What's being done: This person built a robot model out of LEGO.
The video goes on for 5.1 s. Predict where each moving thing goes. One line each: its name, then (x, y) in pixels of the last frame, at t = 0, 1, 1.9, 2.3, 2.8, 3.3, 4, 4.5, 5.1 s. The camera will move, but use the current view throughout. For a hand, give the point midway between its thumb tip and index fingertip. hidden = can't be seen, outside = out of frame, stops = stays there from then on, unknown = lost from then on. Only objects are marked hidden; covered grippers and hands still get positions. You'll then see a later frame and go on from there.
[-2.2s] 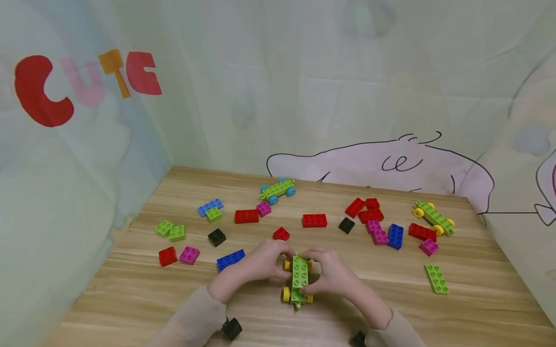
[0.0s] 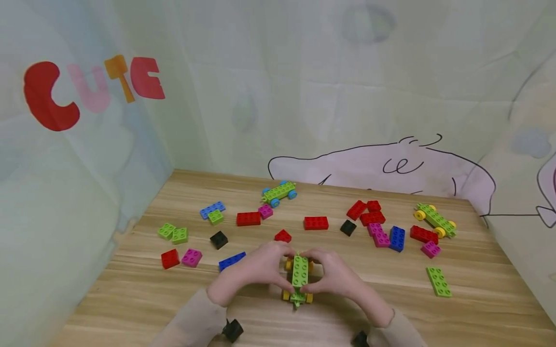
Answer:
small red square LEGO brick: (283, 237) (283, 237) (283, 237) (283, 238) (287, 232) (295, 240) (300, 248) (300, 251) (301, 254)
left hand: (287, 270) (276, 232) (275, 236) (276, 237) (278, 233) (287, 239) (292, 245) (291, 249) (290, 252)
right hand: (288, 269) (293, 269) (292, 269) (292, 269) (293, 269) (296, 254) (296, 246) (295, 250) (296, 252)

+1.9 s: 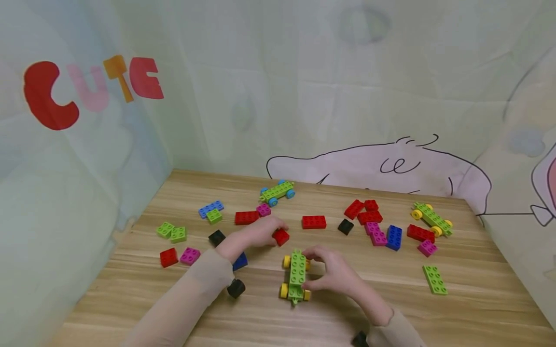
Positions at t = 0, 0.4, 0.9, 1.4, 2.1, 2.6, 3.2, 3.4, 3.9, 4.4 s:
small red square LEGO brick: (281, 236) (281, 237) (285, 231) (292, 238) (297, 247) (298, 250) (298, 252) (298, 253) (299, 256) (299, 258)
left hand: (273, 235) (274, 236) (276, 232) (285, 238) (289, 243) (289, 247) (288, 251) (288, 253) (289, 255) (288, 264)
right hand: (290, 267) (290, 267) (290, 267) (294, 253) (294, 244) (292, 248) (293, 251) (293, 252) stops

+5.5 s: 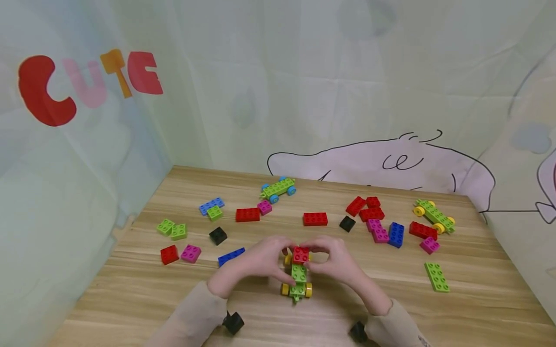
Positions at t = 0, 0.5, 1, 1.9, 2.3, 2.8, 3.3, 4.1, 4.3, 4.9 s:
left hand: (288, 264) (289, 264) (289, 264) (289, 264) (289, 264) (289, 264) (289, 265) (289, 266) (289, 266) (288, 252)

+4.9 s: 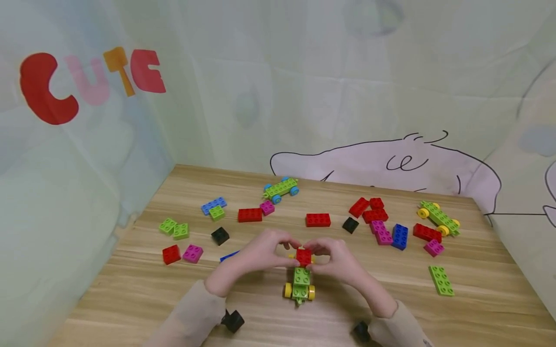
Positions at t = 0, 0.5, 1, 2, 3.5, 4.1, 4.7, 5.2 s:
green LEGO car with yellow wheels and stacked bricks: (301, 278) (301, 278) (301, 278) (301, 278) (297, 274) (281, 255) (273, 249) (273, 250)
small red square LEGO brick: (304, 256) (304, 257) (304, 256) (303, 257) (299, 253) (283, 235) (274, 229) (275, 230)
left hand: (290, 253) (291, 254) (291, 254) (291, 254) (288, 252) (272, 235) (264, 228) (263, 229)
right hand: (294, 255) (294, 254) (295, 254) (295, 254) (290, 252) (275, 234) (266, 229) (266, 229)

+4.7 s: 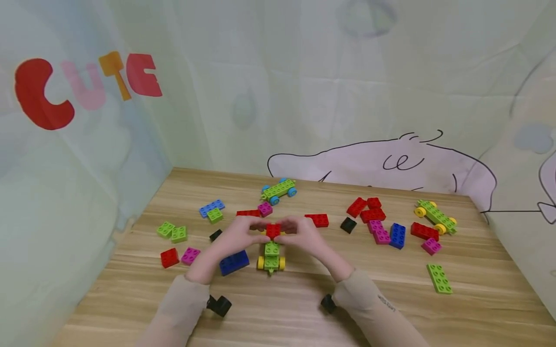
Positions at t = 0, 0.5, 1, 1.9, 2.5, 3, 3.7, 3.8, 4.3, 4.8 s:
bare green LEGO car base with yellow wheels: (435, 217) (435, 217) (435, 217) (435, 217) (435, 217) (435, 217) (434, 215) (434, 216) (435, 212) (435, 201)
right hand: (265, 230) (265, 230) (292, 221) (403, 194) (422, 202) (422, 209) (421, 212) (421, 212) (423, 210) (420, 197)

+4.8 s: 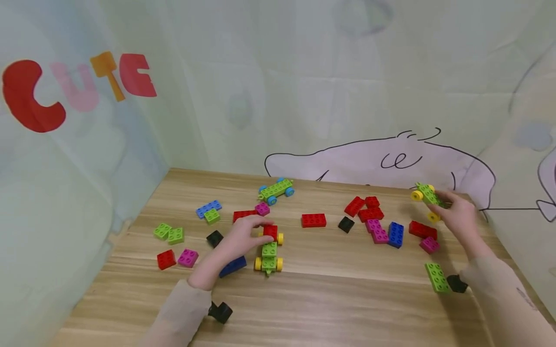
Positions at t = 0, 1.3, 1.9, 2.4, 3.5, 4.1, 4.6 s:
bare green LEGO car base with yellow wheels: (432, 200) (352, 234) (339, 254) (338, 260) (341, 263) stops
left hand: (264, 229) (310, 239) (317, 256) (317, 258) (320, 255) stops
right hand: (418, 196) (340, 228) (327, 249) (325, 254) (335, 256) stops

